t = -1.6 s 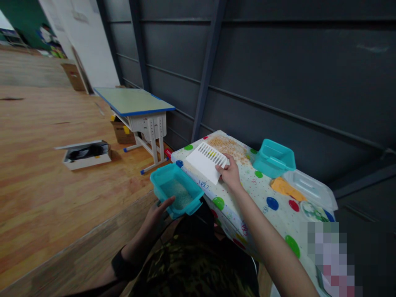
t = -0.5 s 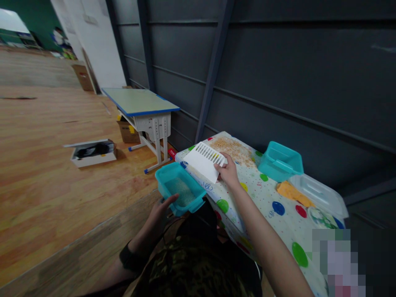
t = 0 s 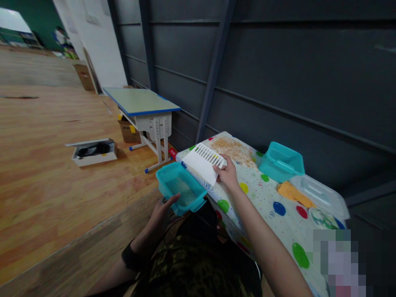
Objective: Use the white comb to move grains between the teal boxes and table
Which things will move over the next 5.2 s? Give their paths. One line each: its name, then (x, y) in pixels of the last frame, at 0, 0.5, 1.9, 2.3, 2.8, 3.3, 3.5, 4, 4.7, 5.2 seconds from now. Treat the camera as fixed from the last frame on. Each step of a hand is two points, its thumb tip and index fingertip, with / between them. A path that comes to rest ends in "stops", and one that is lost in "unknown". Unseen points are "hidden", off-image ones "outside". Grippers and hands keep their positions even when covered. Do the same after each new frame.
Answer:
white slotted comb scraper: (204, 163) (205, 162) (231, 155) (227, 157) (222, 158) (224, 157) (220, 152) (219, 159) (234, 177) (220, 182)
right hand: (212, 166)/(217, 156) (211, 167)/(217, 156) (238, 160)/(245, 149) (236, 162)/(241, 152) (231, 163)/(236, 152) (231, 161)/(237, 151) (228, 156)/(234, 146) (228, 166)/(234, 154) (241, 183)/(249, 175) (229, 189)/(235, 178)

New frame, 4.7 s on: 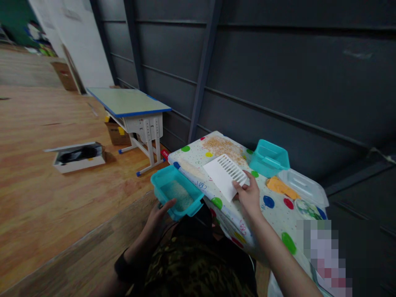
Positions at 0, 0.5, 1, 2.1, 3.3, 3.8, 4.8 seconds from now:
white slotted comb scraper: (225, 175) (212, 181) (221, 168) hidden (204, 173) (207, 154) (195, 162)
teal box with white rice: (177, 192) (177, 192) (178, 192) (176, 191) (175, 189) (170, 188) (169, 185)
left hand: (176, 199)/(177, 195) (177, 199)/(177, 195) (177, 198)/(176, 196) (175, 198)/(175, 196) (175, 196)/(172, 194) (174, 196)/(169, 194) (170, 191)/(166, 190)
right hand: (232, 180)/(240, 172) (221, 186)/(227, 175) (227, 172)/(233, 164) unknown

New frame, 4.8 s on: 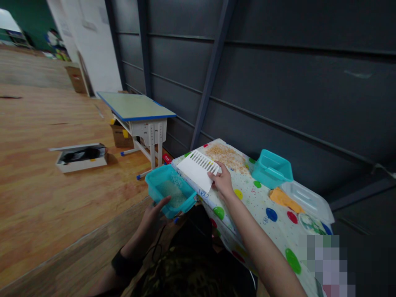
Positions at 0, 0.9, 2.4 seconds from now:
white slotted comb scraper: (198, 169) (193, 166) (244, 204)
teal box with white rice: (171, 191) (170, 189) (165, 199)
left hand: (172, 197)/(167, 196) (171, 195)/(168, 195) (150, 207)/(152, 208)
right hand: (208, 173)/(212, 163) (202, 170)/(206, 159) (258, 213)/(263, 205)

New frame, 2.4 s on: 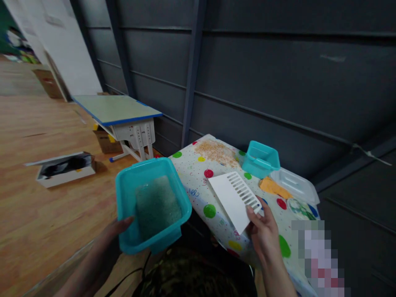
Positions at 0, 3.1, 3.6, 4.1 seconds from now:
white slotted comb scraper: (235, 199) (244, 203) stops
teal box with white rice: (152, 205) (266, 158) stops
teal box with soybeans: (261, 160) (309, 230) (203, 169) (189, 160)
right hand: (248, 206)/(253, 197) (337, 264)/(312, 274) (213, 182)/(208, 192) (192, 185)/(186, 187)

